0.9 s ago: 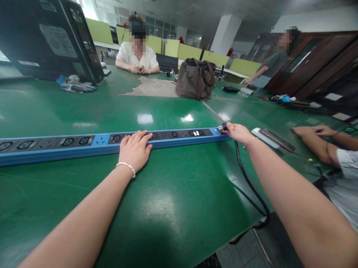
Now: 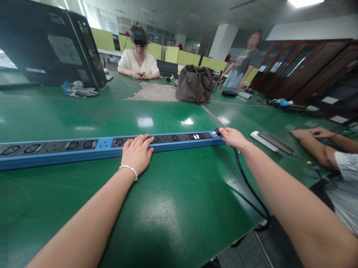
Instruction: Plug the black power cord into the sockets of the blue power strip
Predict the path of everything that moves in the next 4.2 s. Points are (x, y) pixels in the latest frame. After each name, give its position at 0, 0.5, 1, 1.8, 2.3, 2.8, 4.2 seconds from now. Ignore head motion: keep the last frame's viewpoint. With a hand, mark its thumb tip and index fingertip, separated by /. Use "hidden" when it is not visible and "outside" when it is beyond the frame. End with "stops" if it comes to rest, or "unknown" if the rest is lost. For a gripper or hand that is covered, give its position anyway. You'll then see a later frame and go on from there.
black power cord with plug: (218, 132) (212, 133) (209, 134) stops
right hand: (219, 129)/(219, 137) (213, 129)/(214, 135) (208, 130)/(212, 135) stops

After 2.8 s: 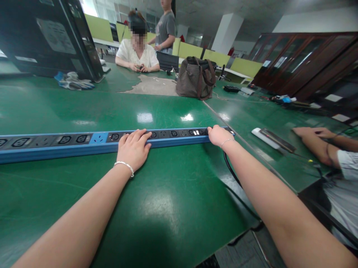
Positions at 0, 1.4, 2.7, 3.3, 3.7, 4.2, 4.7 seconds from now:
black power cord with plug: (209, 132) (209, 130) (187, 130) (183, 133) stops
right hand: (209, 127)/(213, 132) (209, 126)/(213, 132) (185, 128)/(188, 132) (184, 132)/(187, 134) (184, 136)/(184, 136) (182, 136)/(185, 135) (184, 130)/(183, 141)

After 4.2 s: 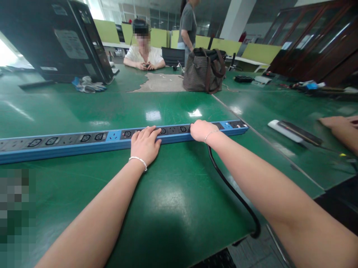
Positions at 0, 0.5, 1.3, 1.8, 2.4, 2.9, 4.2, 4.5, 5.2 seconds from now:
black power cord with plug: (192, 129) (193, 128) (220, 89) (163, 130) (164, 130) (150, 129) (153, 131) stops
left hand: (160, 139)/(160, 130) (159, 139)/(152, 125) (158, 139)/(144, 127) (163, 133)/(162, 148) (163, 136)/(167, 147) (148, 128)/(151, 135) (153, 129)/(154, 138) (152, 129)/(153, 139) (152, 128)/(158, 135)
right hand: (191, 131)/(194, 130) (193, 126)/(193, 136) (222, 89)/(219, 107) (165, 132)/(163, 143) (166, 133)/(165, 147) (187, 125)/(182, 127) (186, 128)/(181, 127) (183, 128)/(178, 125) (183, 128)/(178, 125)

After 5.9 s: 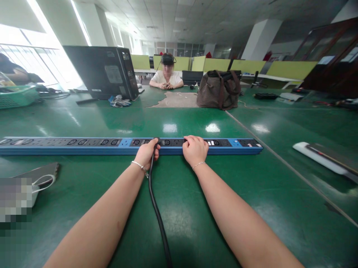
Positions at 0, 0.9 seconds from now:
black power cord with plug: (158, 142) (113, 126)
left hand: (158, 139)/(159, 147) (110, 123)/(109, 133)

